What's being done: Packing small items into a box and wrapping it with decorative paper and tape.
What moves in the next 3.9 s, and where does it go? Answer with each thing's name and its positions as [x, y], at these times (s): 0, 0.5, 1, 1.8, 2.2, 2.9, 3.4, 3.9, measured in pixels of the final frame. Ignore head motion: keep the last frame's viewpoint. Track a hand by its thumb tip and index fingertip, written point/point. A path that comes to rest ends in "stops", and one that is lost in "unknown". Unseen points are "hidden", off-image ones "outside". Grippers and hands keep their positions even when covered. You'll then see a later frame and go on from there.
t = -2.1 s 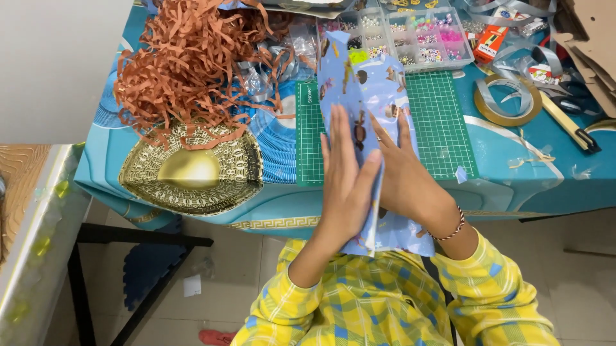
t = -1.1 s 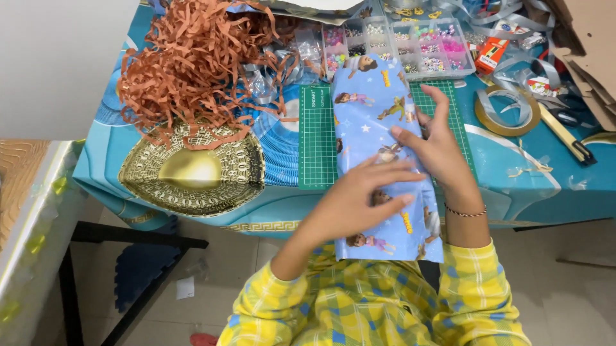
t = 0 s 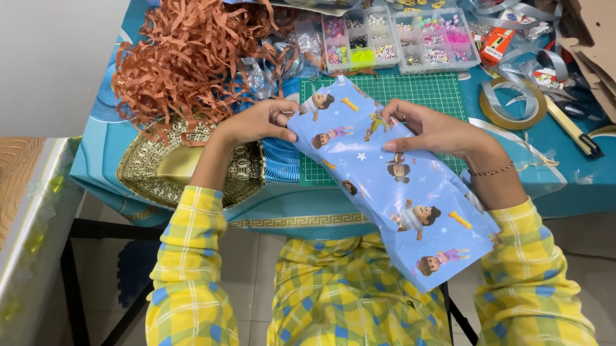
box wrapped in blue cartoon paper: [393, 181] [388, 168] [377, 148] [387, 149] [386, 145] [389, 156] stops
left hand: [301, 140]/[315, 114] [342, 122]/[352, 109] [374, 144]/[367, 134] [391, 137]/[411, 122] [391, 137]/[410, 122] [394, 143]/[362, 87] [403, 137]/[383, 85] [403, 139]/[386, 88]
right hand: [385, 143]/[389, 125] [383, 130]/[383, 108] [507, 185]/[487, 194] [392, 255]/[425, 253] [422, 251]/[433, 266] [408, 132]/[392, 102] [425, 127]/[407, 94] [427, 130]/[395, 114]

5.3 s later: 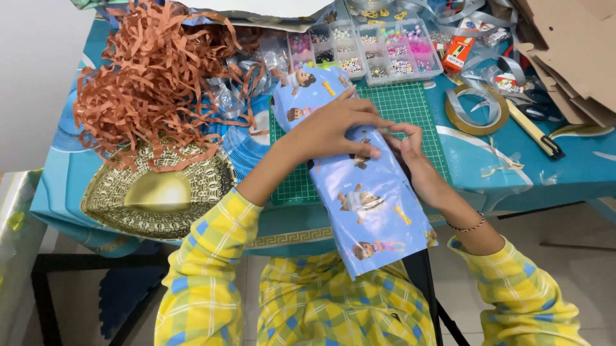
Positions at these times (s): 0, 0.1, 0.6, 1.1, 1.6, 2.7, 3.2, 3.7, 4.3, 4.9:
box wrapped in blue cartoon paper: [356, 168] [353, 166] [347, 162] [346, 159] [347, 160] [344, 165] [342, 168] [334, 161] stops
roll of clear yellowish tape: [476, 110] [476, 110] [473, 106] [542, 67] [584, 75] [570, 43] [585, 41] [573, 53] [512, 199] [364, 195]
strip of silver-grey ribbon: [478, 101] [478, 101] [478, 101] [504, 79] [524, 103] [529, 62] [526, 92] [502, 90] hidden hidden
left hand: [384, 159]/[387, 128] [383, 160]/[386, 132] [378, 153]/[378, 139] [381, 145]/[379, 138] [383, 147]/[364, 136] [358, 191]/[365, 173] [363, 175]/[363, 161] [521, 34]/[507, 54] [529, 58]/[490, 71] [321, 244]/[356, 213]
right hand: [404, 138]/[389, 126] [423, 131]/[407, 129] [470, 133]/[475, 124] [586, 53]/[582, 58] outside/[613, 55] [603, 66]/outside outside outside [519, 235]/[511, 230] [407, 194]/[439, 124]

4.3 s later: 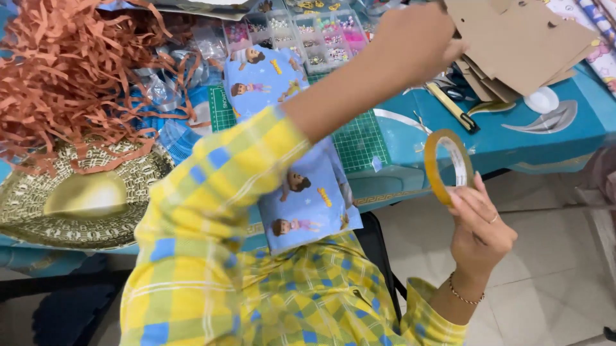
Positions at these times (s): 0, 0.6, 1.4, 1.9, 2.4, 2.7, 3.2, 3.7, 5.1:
roll of clear yellowish tape: [449, 170] [313, 171] [321, 177] [323, 192] [328, 190] [330, 188] [314, 180] [329, 208] [343, 216]
left hand: [454, 43]/[423, 56] [274, 223]/[309, 191] [326, 222]/[323, 187] [256, 206]/[271, 176] [264, 203]/[268, 181] [268, 206]/[268, 182] [290, 220]/[272, 193] [298, 245]/[312, 212] [315, 256]/[303, 268]
right hand: [458, 202]/[451, 199] [357, 170]/[380, 101] [360, 160]/[354, 155] [354, 176]/[354, 166] [360, 170]/[361, 164] [358, 174]/[361, 163] [346, 175]/[354, 167] [360, 170]/[357, 163] [361, 172]/[359, 163]

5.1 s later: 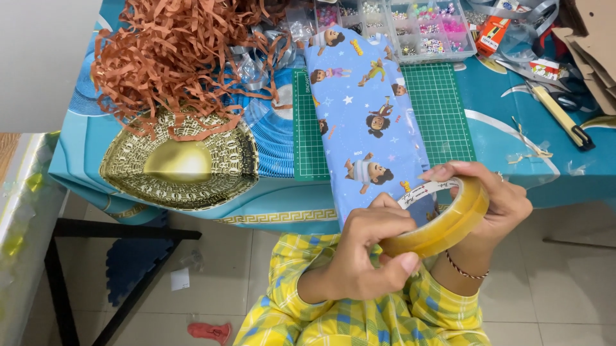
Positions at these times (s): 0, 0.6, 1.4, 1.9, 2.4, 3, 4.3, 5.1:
roll of clear yellowish tape: [435, 216] [435, 219] [432, 216] [428, 215] [427, 216] [432, 171] [440, 160] [450, 162]
left hand: [415, 253]/[391, 263] [399, 237]/[412, 273] [408, 249]/[417, 271] [412, 254]/[399, 267] [406, 249]/[419, 234] [386, 193]/[370, 183] [405, 197]/[401, 203] [414, 188]/[397, 181]
right hand: [453, 172]/[452, 162] [452, 175]/[452, 165] [445, 174]/[451, 162] [443, 176]/[447, 163] [450, 188]/[457, 176] [469, 184]/[481, 190] [474, 155]/[476, 159] [491, 173]/[486, 178]

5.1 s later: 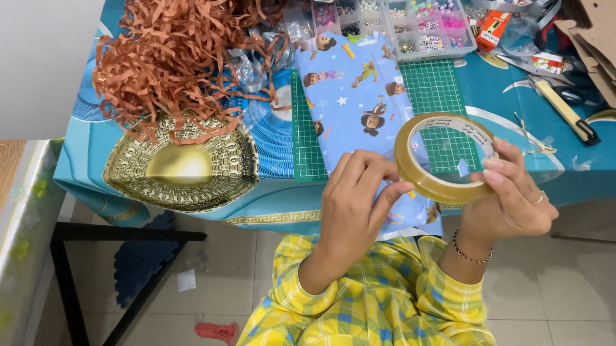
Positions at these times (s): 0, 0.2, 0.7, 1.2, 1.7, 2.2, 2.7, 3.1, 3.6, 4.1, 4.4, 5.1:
roll of clear yellowish tape: [448, 159] [449, 166] [447, 171] [450, 144] [501, 149] [496, 131] [474, 133] [483, 126] [486, 121] [476, 121] [475, 120] [476, 102]
left hand: [410, 185]/[394, 179] [408, 193]/[398, 191] [412, 196]/[400, 207] [428, 196]/[414, 209] [461, 110]/[441, 117] [509, 72]/[487, 84] [526, 54]/[512, 68] [533, 53]/[515, 68] [521, 53]/[509, 65] [512, 49]/[498, 65] [526, 56]/[510, 64] [528, 35]/[517, 35]
right hand: [491, 168]/[486, 174] [494, 168]/[486, 182] [481, 170]/[488, 172] [495, 145]/[483, 150] [522, 152]/[537, 158] [508, 137]/[527, 136] [482, 142]/[513, 134] [469, 150]/[508, 134] [557, 132]/[561, 116] [572, 90]/[585, 82] [563, 85]/[574, 73] [563, 93]/[568, 82]

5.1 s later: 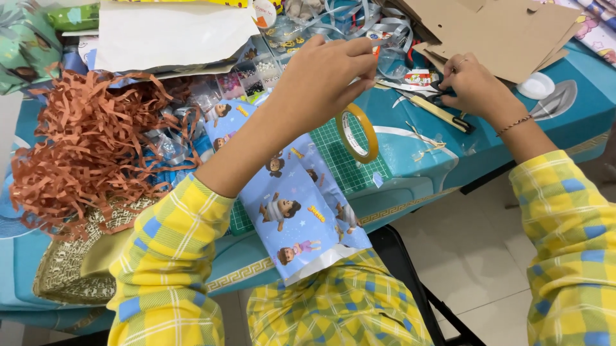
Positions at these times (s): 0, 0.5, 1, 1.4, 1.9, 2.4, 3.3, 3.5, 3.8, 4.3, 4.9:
black-handled scissors: [424, 89] [431, 83] [401, 108] [403, 112] [421, 110] [414, 118] [410, 116] [410, 116] [412, 116] [411, 113] [407, 108]
left hand: [372, 77]/[364, 78] [366, 78]/[359, 81] [369, 86]/[364, 83] [368, 90]/[362, 87] [368, 90]/[361, 88] [371, 90]/[362, 89] [372, 88]/[362, 89] [370, 87]/[361, 89] [369, 85]/[361, 90] [369, 84]/[359, 87] [362, 83]/[356, 80]
right hand: [443, 99]/[444, 90] [452, 104]/[450, 80] [430, 125]/[425, 100] [432, 127]/[429, 108] [452, 126]/[446, 110] [440, 136]/[436, 117] [440, 128]/[436, 113] [441, 129]/[438, 113] [443, 129]/[440, 112] [442, 126]/[438, 109] [436, 119]/[432, 104]

